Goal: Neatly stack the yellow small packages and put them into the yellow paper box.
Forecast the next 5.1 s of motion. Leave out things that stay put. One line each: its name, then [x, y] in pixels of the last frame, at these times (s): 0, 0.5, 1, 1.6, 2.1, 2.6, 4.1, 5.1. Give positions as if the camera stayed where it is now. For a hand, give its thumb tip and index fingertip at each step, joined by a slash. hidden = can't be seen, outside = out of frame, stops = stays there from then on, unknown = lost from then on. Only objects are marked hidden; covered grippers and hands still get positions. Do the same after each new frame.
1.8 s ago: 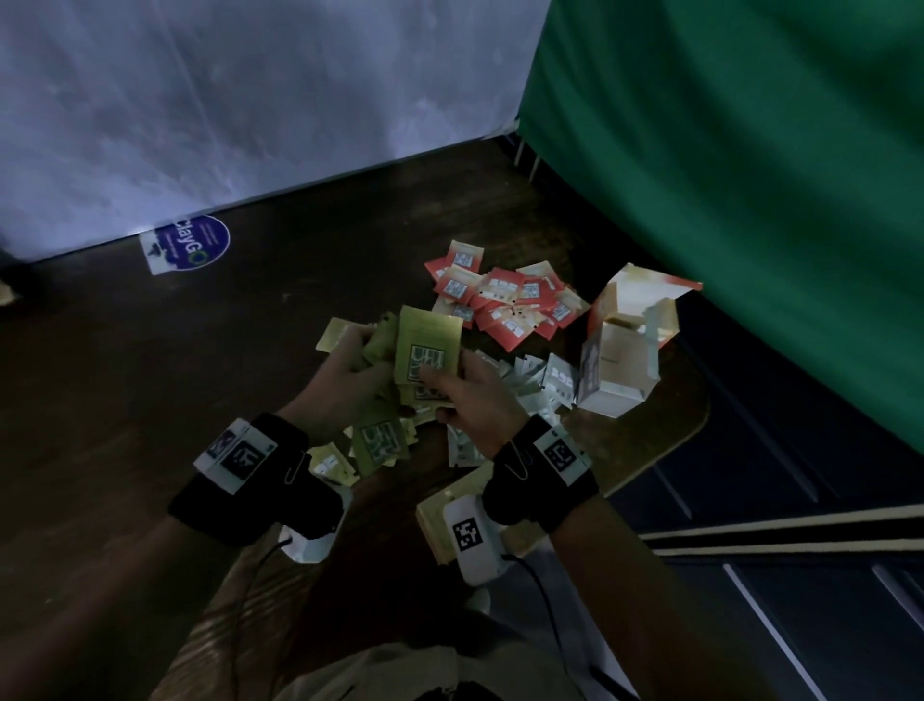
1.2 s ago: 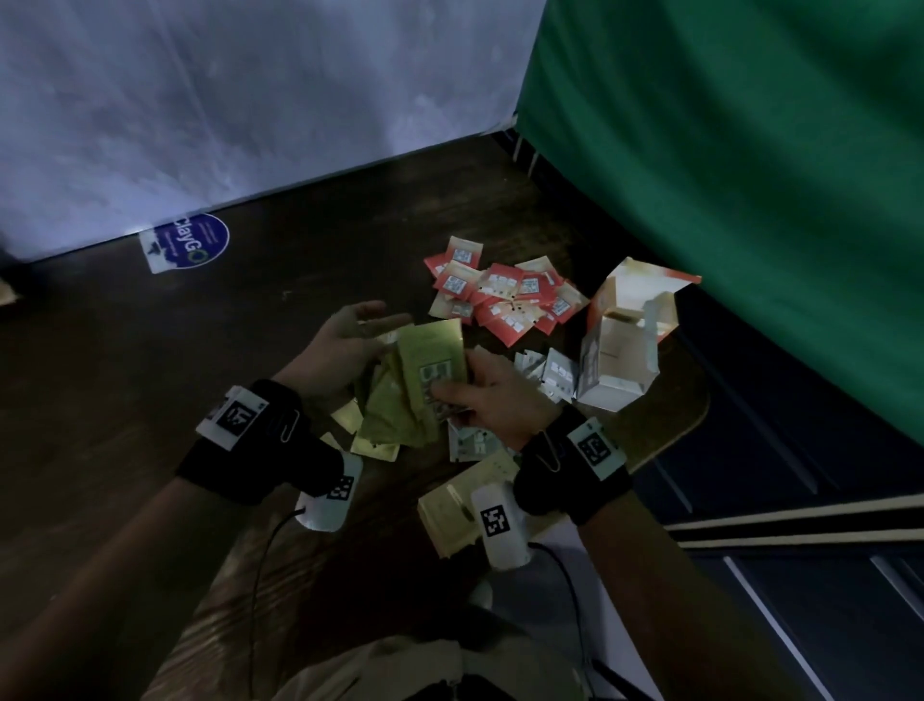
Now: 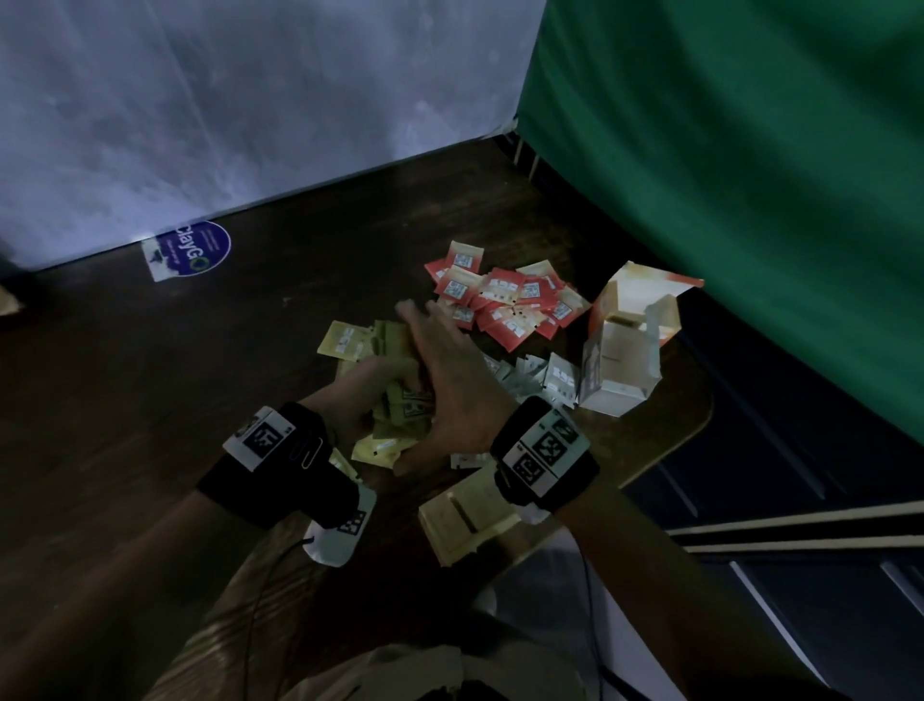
stack of yellow packets: [400, 379] [423, 397] [474, 429] [575, 478] [466, 509] [467, 524] hidden hidden
bunch of yellow packets: [376, 392] [376, 392] [376, 392] [376, 392] [376, 392] [376, 392] [464, 406] [472, 405]
yellow paper box: [468, 515] [468, 515] [468, 515] [494, 508] [471, 505] [465, 510] [477, 522] [477, 522]
left hand: [418, 384]/[434, 378] [426, 319]/[465, 357] [466, 364]/[502, 398] [486, 527]/[491, 456] [469, 476]/[471, 451] [460, 479]/[467, 460] [461, 364]/[450, 391] [381, 338]/[370, 325]
right hand: [393, 458]/[408, 304] [394, 437]/[419, 348] [452, 457]/[462, 384] [551, 491]/[567, 448] [460, 521]/[483, 471] [479, 514]/[485, 499] [491, 395]/[492, 381] [497, 387]/[489, 384]

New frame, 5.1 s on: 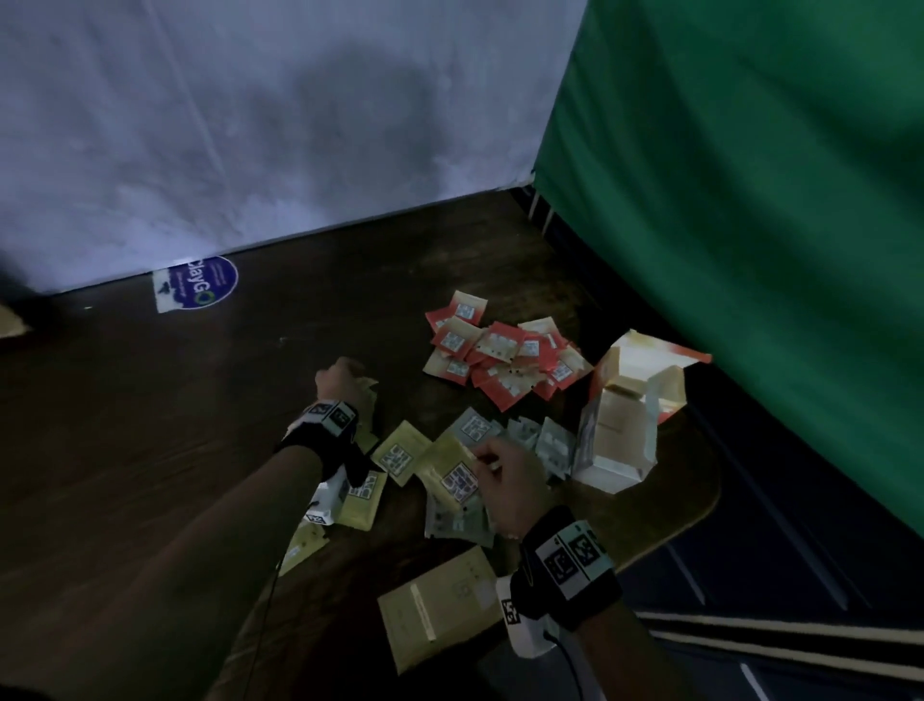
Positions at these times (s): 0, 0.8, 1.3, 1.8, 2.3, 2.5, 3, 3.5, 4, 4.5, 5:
bunch of yellow packets: [450, 473] [445, 389] [443, 402] [442, 392] [446, 385] [435, 390] [461, 423] [463, 401] [486, 433] [505, 429] [481, 452]
left hand: [368, 388]/[360, 374] [384, 434]/[386, 413] [439, 406]/[430, 407] [438, 371]/[437, 392] [456, 386]/[459, 397] [435, 383]/[435, 385] [403, 450]/[387, 419] [410, 407]/[416, 402] [365, 495]/[360, 451] [385, 464]/[375, 433] [370, 449]/[358, 413]
right hand: [477, 457]/[470, 452] [465, 376]/[462, 376] [465, 385]/[466, 386] [457, 380]/[459, 385] [458, 369]/[460, 372] [451, 396]/[454, 371] [468, 427]/[474, 421] [462, 407]/[465, 396] [479, 434]/[479, 425] [497, 439]/[491, 428] [479, 451]/[475, 440]

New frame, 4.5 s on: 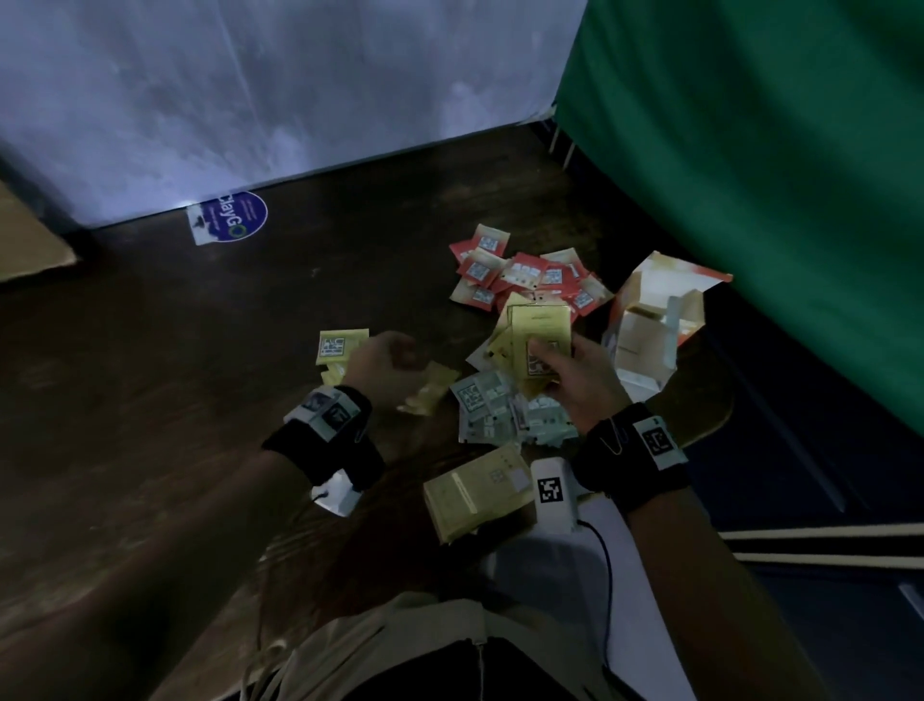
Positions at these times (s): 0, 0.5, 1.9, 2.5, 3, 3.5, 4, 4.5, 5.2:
bunch of yellow packets: [534, 341] [510, 363] [496, 355] [532, 382] [524, 349] [546, 329] [552, 340] [556, 375] [604, 385]
left hand: [425, 370]/[413, 346] [409, 360]/[395, 331] [419, 337]/[418, 338] [348, 429]/[339, 404] [501, 307]/[504, 315] [581, 323]/[597, 326] [568, 339]/[596, 332] unknown
right hand: [531, 340]/[524, 332] [513, 354]/[509, 345] [502, 345]/[489, 341] [538, 371]/[520, 368] [531, 353]/[521, 334] [572, 321]/[560, 304] [517, 405]/[583, 264] [517, 399]/[545, 325] [588, 366]/[625, 335]

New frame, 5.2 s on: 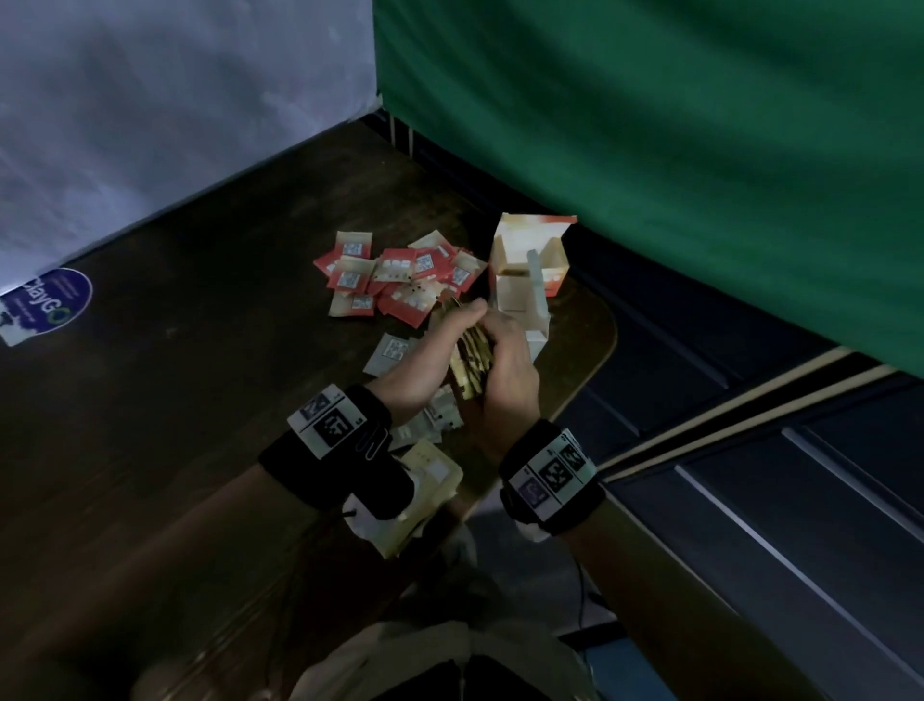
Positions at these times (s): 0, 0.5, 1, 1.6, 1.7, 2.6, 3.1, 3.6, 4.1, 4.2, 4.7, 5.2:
bunch of yellow packets: [471, 357] [499, 421] [451, 447] [419, 460] [418, 462] hidden hidden hidden hidden hidden hidden hidden
yellow paper box: [411, 500] [413, 498] [399, 500] [398, 509] [398, 508] [411, 501] [418, 502] [412, 493] [406, 491] [408, 491] [414, 479] [403, 465]
left hand: [483, 304]/[506, 328] [441, 512]/[430, 428] [358, 442]/[393, 387] [395, 566]/[434, 472] [397, 550]/[427, 478] [423, 547]/[412, 450] [427, 555]/[431, 474] [409, 524]/[378, 408] [386, 542]/[398, 474] [380, 542]/[396, 472] [387, 518]/[410, 479] [372, 504]/[382, 477]
right hand: [452, 343]/[473, 303] [486, 422]/[504, 394] [438, 448]/[456, 414] [421, 473]/[429, 432] [417, 475]/[423, 430] [432, 482]/[440, 431] [436, 506]/[454, 445] [442, 421]/[436, 424] [439, 506]/[419, 469] [442, 502]/[421, 469] [449, 490]/[450, 445] [446, 482]/[444, 469]

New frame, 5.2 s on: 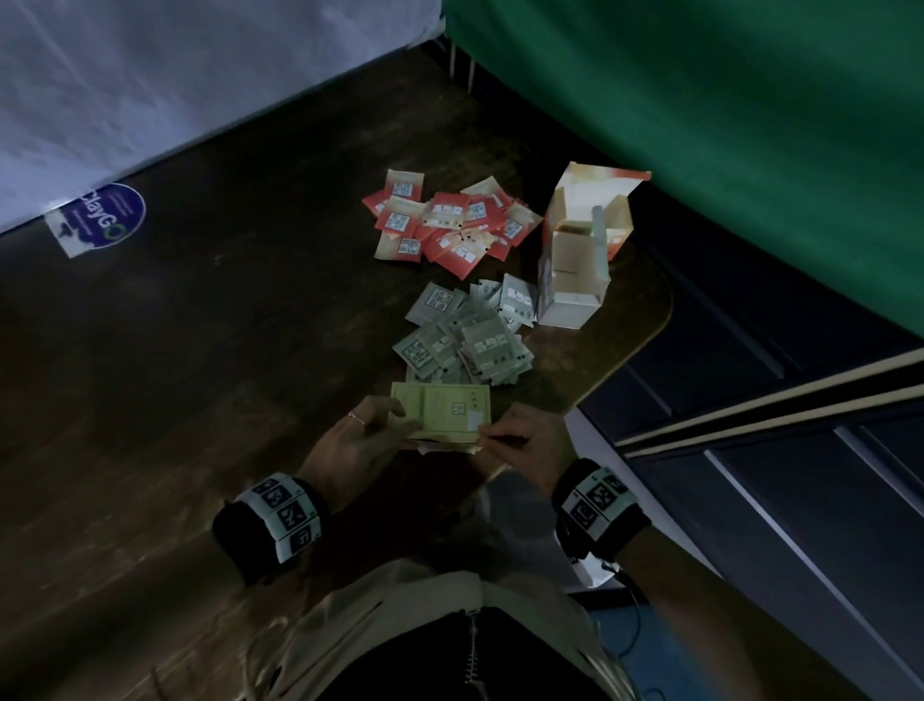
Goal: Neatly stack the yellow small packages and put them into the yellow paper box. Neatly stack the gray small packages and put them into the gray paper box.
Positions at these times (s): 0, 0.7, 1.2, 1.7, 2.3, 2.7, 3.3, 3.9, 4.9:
yellow paper box: [440, 416] [445, 413] [446, 414] [456, 414] [316, 307] [307, 319] stops
gray paper box: [573, 279] [573, 279] [573, 279] [573, 279] [573, 269] [549, 286] [566, 275] [582, 251] [582, 251]
bunch of gray packets: [468, 335] [468, 335] [468, 335] [468, 335] [468, 335] [468, 335] [491, 336] [506, 300] [500, 306]
left hand: [411, 450]/[421, 425] [429, 439]/[440, 428] [431, 446]/[437, 406] [452, 442]/[454, 404] [324, 330]/[312, 279] [469, 328]/[457, 289] [494, 407]/[542, 340] [538, 317]/[513, 262] [518, 324]/[521, 301]
right hand: [483, 439]/[481, 425] [474, 442]/[474, 434] [466, 439]/[472, 415] [483, 424]/[477, 416] [576, 282]/[620, 253] [589, 290]/[587, 281] [609, 275]/[607, 266] [601, 243]/[630, 197] [504, 359]/[507, 254]

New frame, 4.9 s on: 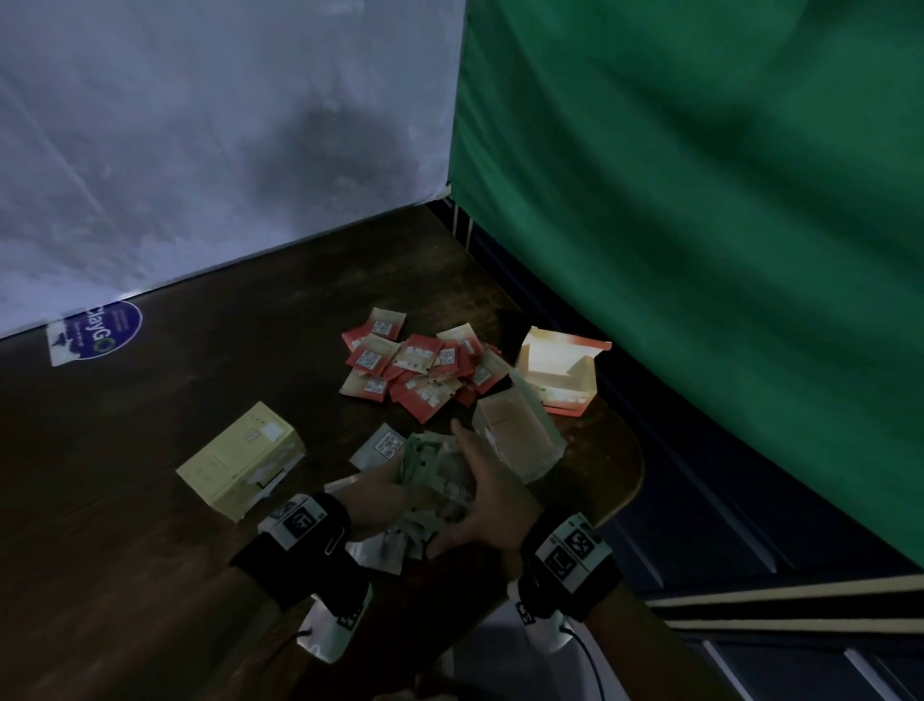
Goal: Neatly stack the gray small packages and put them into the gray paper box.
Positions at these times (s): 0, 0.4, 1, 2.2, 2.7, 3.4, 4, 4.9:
gray paper box: [518, 432] [518, 432] [518, 432] [518, 432] [526, 428] [554, 441] [554, 466] [548, 465]
bunch of gray packets: [433, 474] [432, 479] [419, 487] [448, 470] [510, 451] [522, 439] [527, 463] [519, 472]
left hand: [446, 499]/[456, 471] [429, 461]/[444, 471] [418, 442]/[447, 457] [453, 427]/[484, 444] [498, 412]/[493, 377] [504, 474]/[511, 437] [532, 509]/[509, 410] [538, 503]/[500, 432]
right hand: [425, 540]/[449, 418] [448, 476]/[461, 437] [418, 530]/[421, 475] [430, 487]/[458, 420] [519, 449]/[524, 414] [511, 439]/[548, 413] [520, 463]/[530, 456] [525, 472]/[524, 473]

